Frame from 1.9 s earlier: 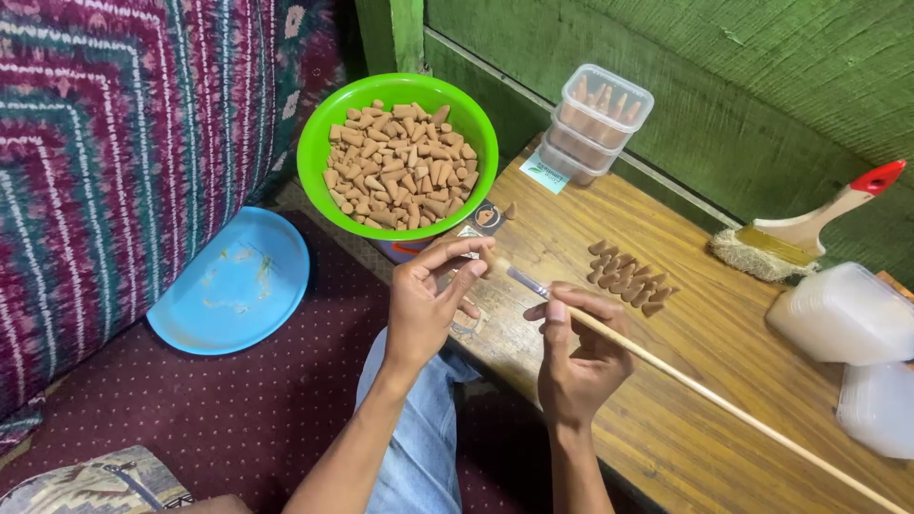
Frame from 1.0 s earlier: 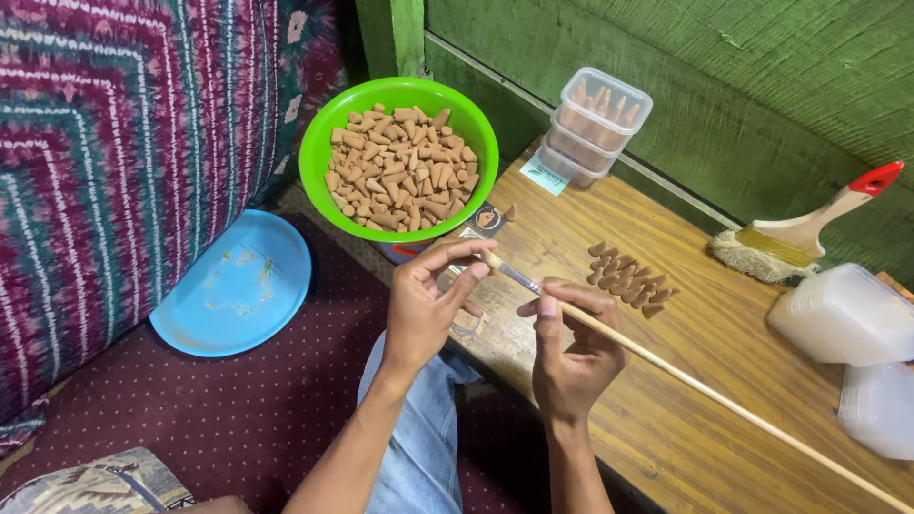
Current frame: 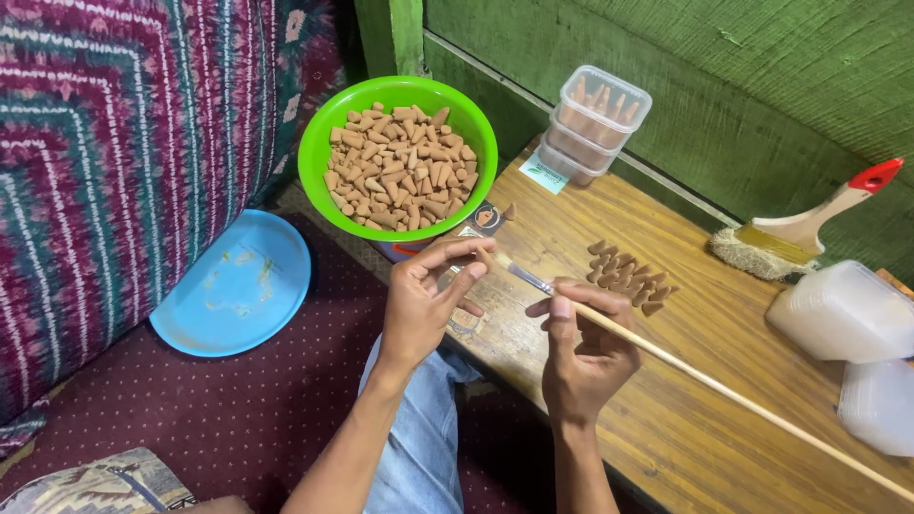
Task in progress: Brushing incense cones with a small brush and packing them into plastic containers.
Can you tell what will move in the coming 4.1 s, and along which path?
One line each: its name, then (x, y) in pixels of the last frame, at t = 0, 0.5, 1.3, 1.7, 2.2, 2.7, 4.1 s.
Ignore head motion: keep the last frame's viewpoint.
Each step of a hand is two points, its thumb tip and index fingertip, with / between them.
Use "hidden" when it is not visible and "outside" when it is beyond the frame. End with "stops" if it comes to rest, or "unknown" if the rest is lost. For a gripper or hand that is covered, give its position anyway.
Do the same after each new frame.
left hand: (485, 273)/(488, 242) (480, 267)/(481, 239) (489, 282)/(494, 254) (485, 280)/(485, 253) (491, 281)/(489, 251) (489, 276)/(482, 238) (499, 277)/(507, 244)

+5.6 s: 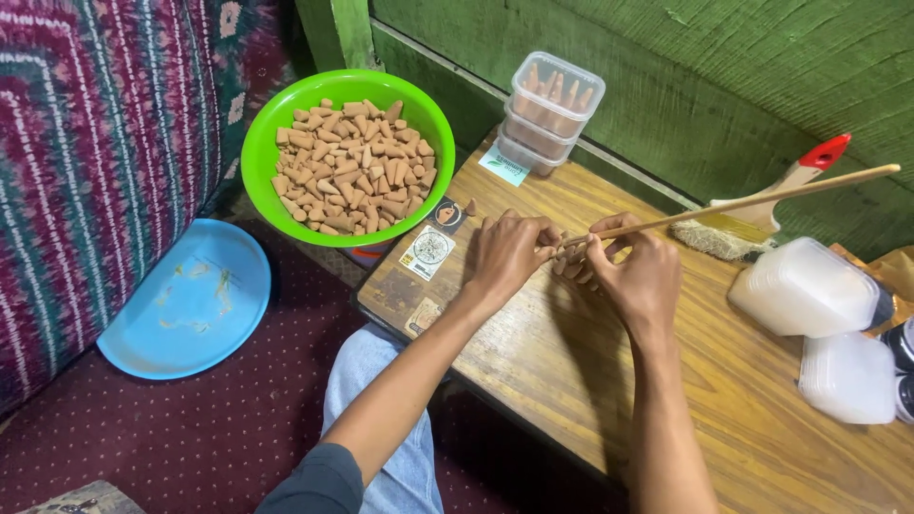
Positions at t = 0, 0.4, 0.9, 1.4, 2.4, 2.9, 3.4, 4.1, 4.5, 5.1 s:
long thin wooden paintbrush: (714, 210) (740, 271) (632, 251) (623, 212) (719, 414) (696, 404) (680, 405) (666, 396) (668, 403) (672, 402)
brown incense cone: (470, 207) (470, 207) (470, 207) (459, 201) (470, 309) (463, 292) (447, 295) (437, 290) stops
left hand: (549, 250)/(550, 245) (523, 273)/(517, 269) (452, 222)/(459, 212) (468, 211)/(466, 204) (473, 300)/(483, 266) (464, 285)/(460, 261) (452, 292)/(453, 267) (451, 294)/(446, 269) (448, 292)/(445, 265) (452, 293)/(443, 260)
right hand: (590, 244)/(592, 235) (574, 270)/(573, 262) (505, 241)/(504, 232) (507, 209)/(505, 202) (538, 323)/(552, 315) (532, 320)/(545, 312) (525, 328)/(540, 321) (519, 322)/(534, 315) stops

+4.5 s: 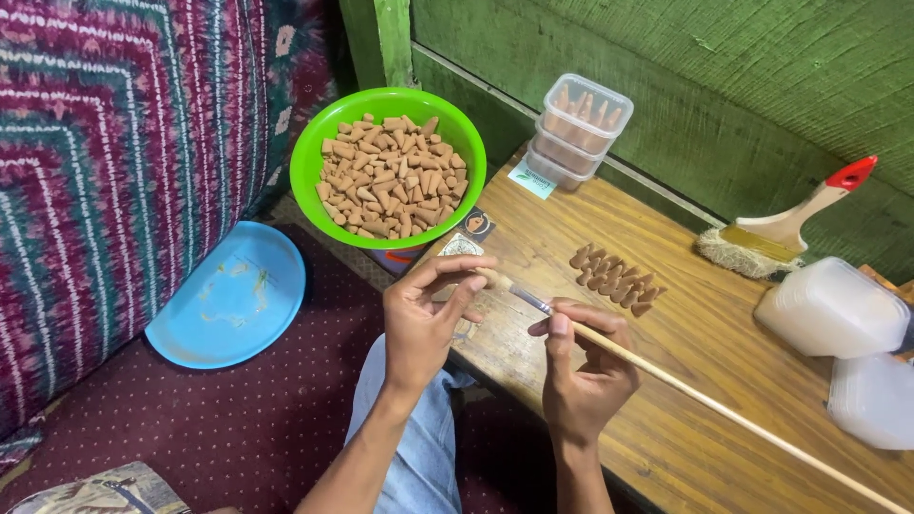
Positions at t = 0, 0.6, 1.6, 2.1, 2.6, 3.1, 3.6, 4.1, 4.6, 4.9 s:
left hand: (487, 287)/(485, 261) (490, 288)/(483, 258) (496, 292)/(491, 266) (497, 291)/(495, 268) (493, 292)/(498, 264) (496, 292)/(496, 267) (492, 291)/(485, 268) (479, 280)/(482, 265) stops

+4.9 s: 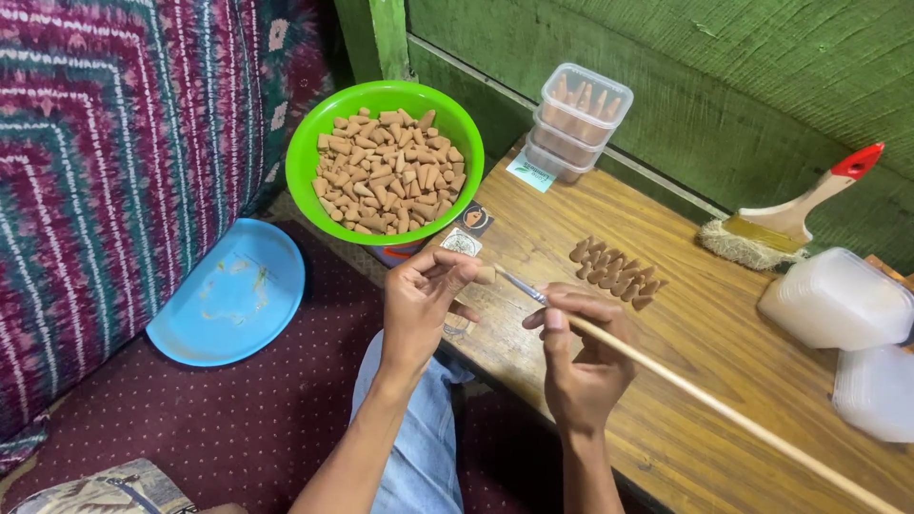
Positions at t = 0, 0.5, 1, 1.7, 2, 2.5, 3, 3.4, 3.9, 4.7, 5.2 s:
long thin wooden paintbrush: (694, 393) (687, 395) (678, 379) (658, 383) (656, 388) (656, 390) (651, 392) (641, 383) (651, 383) (637, 390) (638, 392)
brown incense cone: (483, 274) (474, 272) (483, 258) (482, 261) (476, 254) (472, 253) (470, 254) (480, 256) (480, 254) (472, 252) (469, 254)
left hand: (475, 269)/(477, 266) (473, 266)/(470, 273) (474, 266)/(489, 241) (482, 283)/(476, 249) (476, 274)/(467, 242) (476, 273)/(469, 234) (476, 273)/(466, 242) (476, 271)/(479, 245) (477, 268)/(476, 235) (470, 270)/(462, 241) (472, 273)/(460, 244)
right hand: (544, 314)/(556, 301) (533, 325)/(545, 312) (551, 305)/(559, 298) (542, 312)/(555, 302) (539, 316)/(557, 308) (537, 317)/(552, 309) (533, 320)/(547, 312) (528, 306)/(544, 297) (537, 310)/(554, 300) (526, 318)/(540, 312) (525, 322)/(538, 315)

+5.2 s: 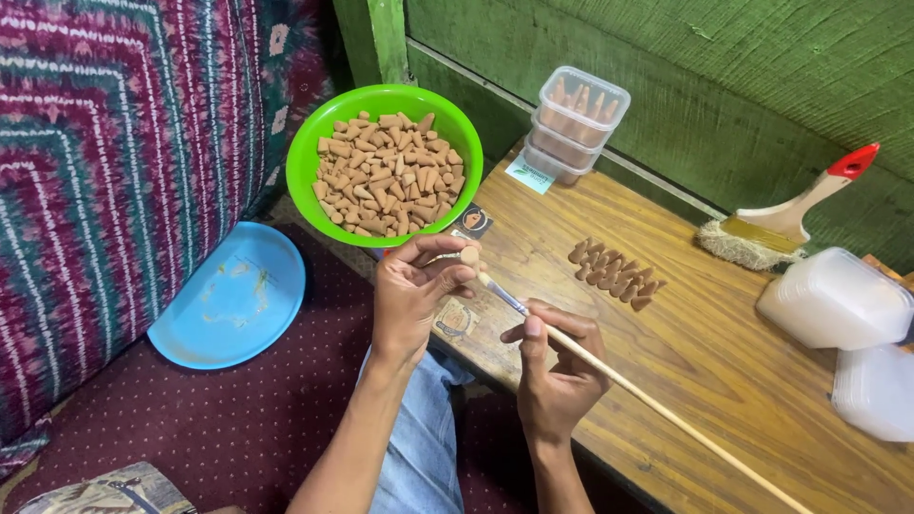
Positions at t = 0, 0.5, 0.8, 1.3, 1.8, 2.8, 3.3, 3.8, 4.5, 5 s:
left hand: (472, 275)/(460, 247) (470, 278)/(461, 247) (478, 287)/(454, 263) (475, 281)/(463, 247) (472, 279)/(457, 258) (481, 279)/(468, 239) (478, 280)/(468, 239) (479, 282)/(471, 239) (482, 292)/(464, 252) (483, 292)/(462, 257)

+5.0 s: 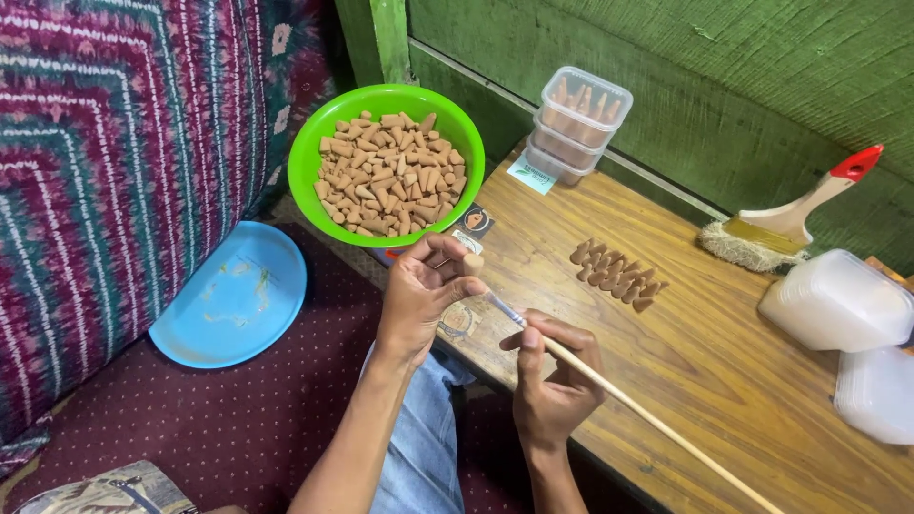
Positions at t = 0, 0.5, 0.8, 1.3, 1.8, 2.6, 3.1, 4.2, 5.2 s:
long thin wooden paintbrush: (623, 398) (623, 402) (633, 396) (645, 392) (661, 395) (735, 231) (741, 232) (657, 290) (654, 237)
brown incense cone: (473, 264) (465, 262) (464, 259) (477, 264) (480, 261) (572, 257) stops
left hand: (483, 291)/(462, 256) (483, 287)/(465, 248) (480, 279)/(466, 247) (475, 275)/(465, 252) (483, 273)/(483, 256) (560, 263)/(564, 256) (566, 265)/(569, 252) (542, 251)/(549, 243) (578, 200)/(581, 201)
right hand: (522, 332)/(536, 325) (517, 334)/(531, 327) (524, 323)/(537, 318) (538, 320)/(554, 314) (536, 318)/(544, 315) (602, 257)/(605, 253) (614, 258)/(619, 253) (754, 332)/(759, 322) (719, 277)/(714, 277)

